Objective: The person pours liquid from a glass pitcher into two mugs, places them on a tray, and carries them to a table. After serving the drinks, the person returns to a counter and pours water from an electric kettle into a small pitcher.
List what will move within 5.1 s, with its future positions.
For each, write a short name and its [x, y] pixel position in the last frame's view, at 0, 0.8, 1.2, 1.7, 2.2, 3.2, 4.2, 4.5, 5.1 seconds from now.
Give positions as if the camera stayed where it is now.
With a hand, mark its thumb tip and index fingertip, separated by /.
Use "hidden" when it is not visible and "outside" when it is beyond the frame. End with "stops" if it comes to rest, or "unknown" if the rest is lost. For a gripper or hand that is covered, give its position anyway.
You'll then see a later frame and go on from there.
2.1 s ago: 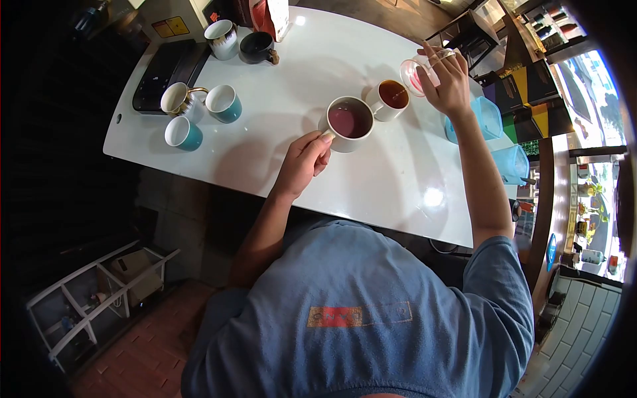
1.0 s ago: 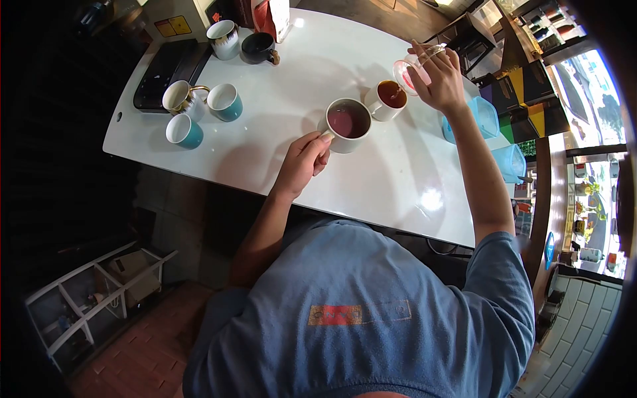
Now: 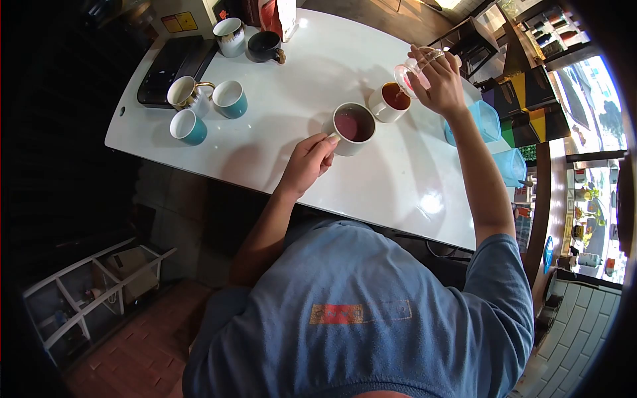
clear glass pitcher: [419, 74] [419, 73] [440, 65] [428, 79] [401, 78] [421, 83] [454, 75] [462, 75] [490, 114]
white mug with dark red drink: [352, 128] [351, 128] [353, 129] [365, 131] [366, 132] [367, 132] [384, 124] stops
left hand: [333, 135]/[329, 153] [334, 135]/[328, 154] [337, 136]/[331, 155] [346, 137]/[340, 156] [345, 135]/[340, 154] [340, 111]/[325, 122] [358, 99]/[354, 112] [362, 97]/[340, 109] [358, 107]/[341, 119]
right hand: [413, 71]/[412, 49] [413, 70]/[412, 49] [444, 55]/[447, 32] [439, 69]/[436, 30] [400, 100]/[391, 57] [413, 135]/[412, 85] [456, 138]/[453, 78] [466, 137]/[474, 74] [520, 126]/[528, 101]

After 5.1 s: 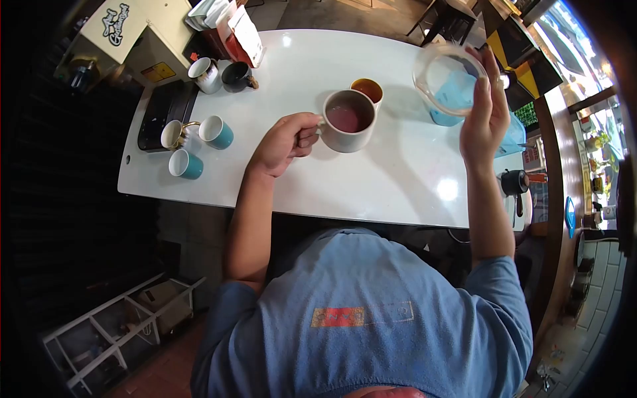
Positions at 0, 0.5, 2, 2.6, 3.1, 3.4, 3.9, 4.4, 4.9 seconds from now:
clear glass pitcher: [447, 79] [430, 161] [450, 151] stops
white mug with dark red drink: [348, 120] [308, 89] [318, 86] stops
left hand: [314, 113]/[301, 129] [289, 95]/[287, 112] [315, 93]/[321, 105] [324, 110]/[320, 116] [317, 210]/[317, 213] [298, 346]/[299, 342] outside outside outside
right hand: [479, 80]/[483, 51] [455, 149]/[450, 143] [472, 159]/[470, 152] [470, 171]/[478, 165] [442, 166]/[446, 159] [394, 222]/[389, 218] [304, 352]/[296, 358] outside [261, 382]/[239, 368]

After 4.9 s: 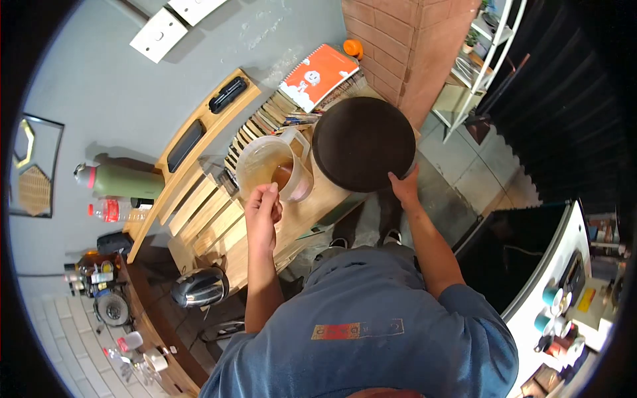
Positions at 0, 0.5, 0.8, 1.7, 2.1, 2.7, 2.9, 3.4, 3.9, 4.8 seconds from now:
round dark brown serving tray: [364, 144] [361, 145] [379, 162] [431, 302] [455, 349] [468, 358] [475, 354] [479, 355] [475, 346] [474, 346]
left hand: [274, 184]/[276, 187] [300, 227]/[302, 227] [309, 205]/[311, 206] [415, 264]/[419, 256] [475, 336]/[474, 324] [496, 348]/[495, 337] [505, 341]/[503, 332] [502, 335]/[502, 327] [500, 323]/[500, 318] [496, 323]/[495, 317]
right hand: [391, 170]/[417, 161] [394, 170]/[395, 167] [432, 186]/[429, 180] [438, 366]/[452, 357] [436, 397]/[446, 394] outside [452, 393]/[456, 394] [480, 395]/[479, 395] [493, 393]/[494, 386] [486, 394]/[482, 389]

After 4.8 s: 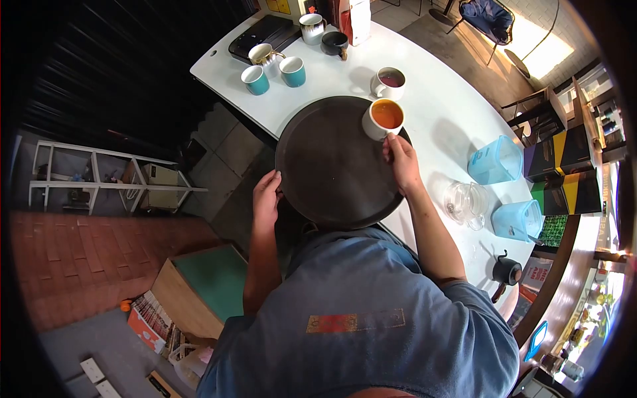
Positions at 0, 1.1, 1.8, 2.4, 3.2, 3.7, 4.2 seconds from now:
white mug with dark red drink: [389, 84] [390, 83] [415, 60] [343, 132] [338, 147] [335, 146] [321, 160]
white mug with orange tea: [383, 119] [370, 129] [370, 129] [370, 129] [370, 129] [370, 129] [375, 136]
round dark brown serving tray: [343, 162] [343, 162] [347, 159] [355, 153] [354, 154] [355, 152] [350, 163]
left hand: [278, 170]/[280, 166] [279, 184]/[281, 178] [287, 182]/[284, 175] [294, 172]/[294, 164] [294, 172]/[296, 166] [301, 162]/[302, 165] [289, 181]/[286, 180]
right hand: [392, 131]/[383, 143] [379, 81]/[371, 85] [423, 72]/[417, 82] [361, 145]/[358, 159] [355, 159]/[359, 166] [411, 132]/[420, 128] [409, 140]/[410, 132]

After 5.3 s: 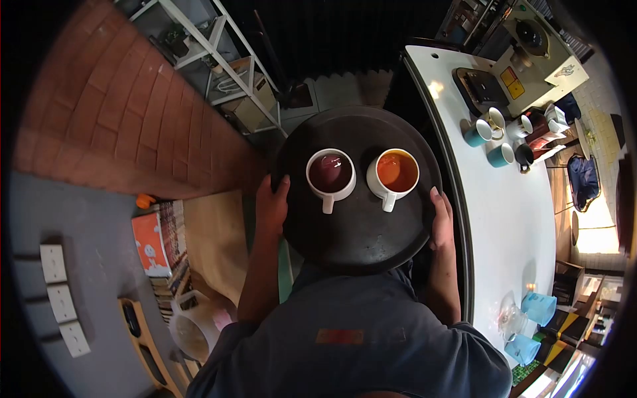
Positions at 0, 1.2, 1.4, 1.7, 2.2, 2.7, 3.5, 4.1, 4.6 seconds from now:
white mug with dark red drink: [330, 175] [355, 8] [373, 0] outside [437, 7] [468, 15] [493, 31] [512, 44] [531, 58]
white mug with orange tea: [393, 174] outside outside outside [450, 6] [472, 13] [492, 21] [514, 41] [537, 54]
round dark brown serving tray: [356, 189] [371, 11] [381, 4] [398, 2] [438, 10] [464, 17] [487, 29] [507, 43] [529, 57]
left hand: [288, 174]/[287, 172] [336, 1]/[334, 4] outside outside outside [471, 10]/[471, 13] [499, 30]/[500, 35] [515, 40]/[514, 45] [533, 53]/[532, 57]
right hand: [435, 186]/[427, 183] [417, 14]/[416, 23] [421, 12]/[422, 23] [428, 15]/[431, 28] [452, 24]/[455, 34] [463, 23]/[466, 31] [480, 27]/[482, 34] [507, 47]/[506, 53] [532, 64]/[531, 69]

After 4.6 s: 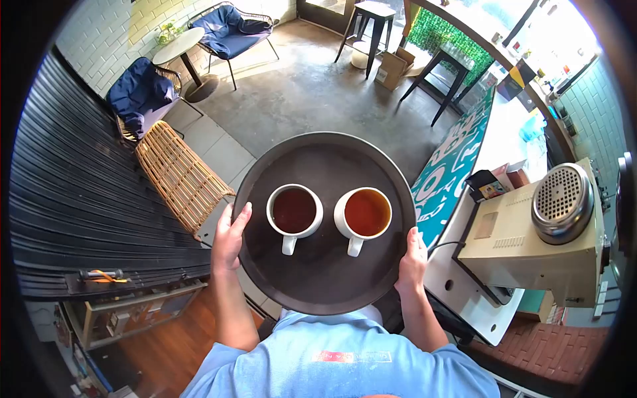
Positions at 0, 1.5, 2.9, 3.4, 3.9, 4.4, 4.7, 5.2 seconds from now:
white mug with dark red drink: [295, 211] [240, 48] [170, 40] [153, 48] [156, 49] [158, 49] [159, 47] [154, 41]
white mug with orange tea: [362, 214] [258, 9] [193, 0] [191, 15] [192, 26] stops
round dark brown serving tray: [324, 223] [255, 47] [181, 34] [163, 42] [166, 44] [166, 45] [166, 43] [160, 37]
left hand: [246, 204]/[245, 197] [220, 57]/[229, 58] [166, 43]/[169, 43] [151, 50]/[152, 51] [155, 48]/[156, 50] [156, 47]/[157, 50] [156, 46]/[158, 49] [150, 43]/[153, 44]
right hand: [415, 225]/[399, 219] [267, 24]/[270, 30] [203, 2]/[202, 7] [200, 18]/[199, 21] [198, 30]/[197, 34] [197, 31]/[197, 35] [197, 29]/[201, 31] [169, 22]/[169, 24]

